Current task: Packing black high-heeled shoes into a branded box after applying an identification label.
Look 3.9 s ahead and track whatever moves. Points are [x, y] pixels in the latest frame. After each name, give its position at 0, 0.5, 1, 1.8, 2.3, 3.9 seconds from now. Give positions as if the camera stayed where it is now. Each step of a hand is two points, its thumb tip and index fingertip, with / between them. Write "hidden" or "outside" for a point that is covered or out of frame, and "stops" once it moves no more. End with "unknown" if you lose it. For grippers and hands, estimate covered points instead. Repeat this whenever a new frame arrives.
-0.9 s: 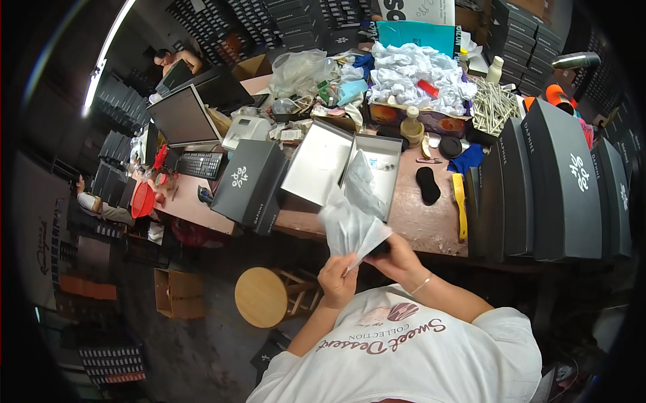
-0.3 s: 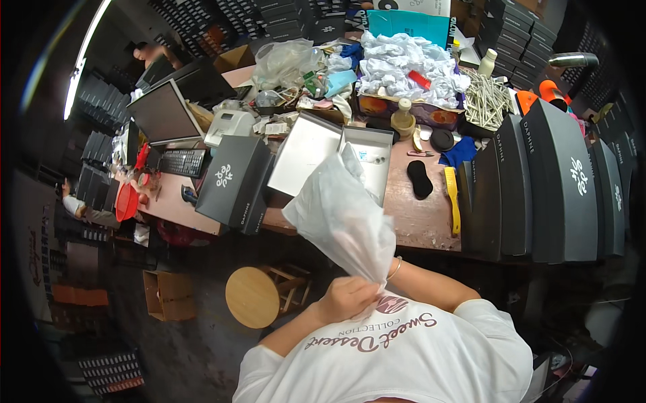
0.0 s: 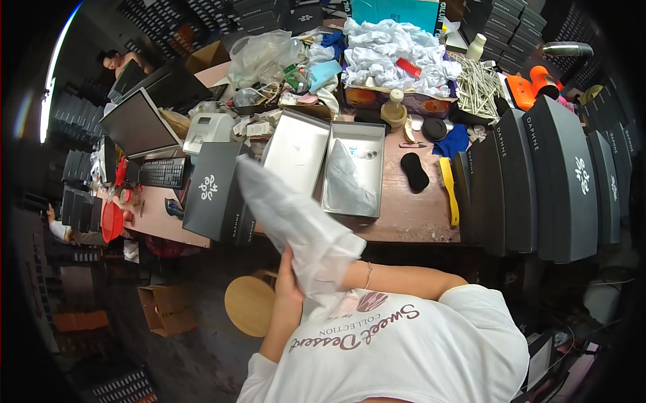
black high-heeled shoe: [288, 217] [331, 199] [437, 198] [487, 191] [419, 186] [365, 167]
translucent white shoe bag: [300, 230] [331, 199] [437, 198] [486, 192] [419, 186] [365, 167]
shoe wrapped in white bag: [346, 183] [346, 183] [346, 183] [370, 121] [366, 185] [341, 161]
shoebox lid with white interior: [296, 153] [296, 153] [296, 153] [296, 153] [296, 153] [318, 148]
left hand: [280, 248]/[297, 239] [313, 182]/[310, 169] [368, 162]/[371, 157] [346, 142]/[356, 130] [354, 196]/[354, 194] [300, 190]/[300, 179]
right hand: [306, 266]/[295, 256] [341, 202]/[332, 199] [445, 204]/[441, 190] [500, 207]/[488, 190] [422, 200]/[424, 181] [311, 153]/[323, 155]

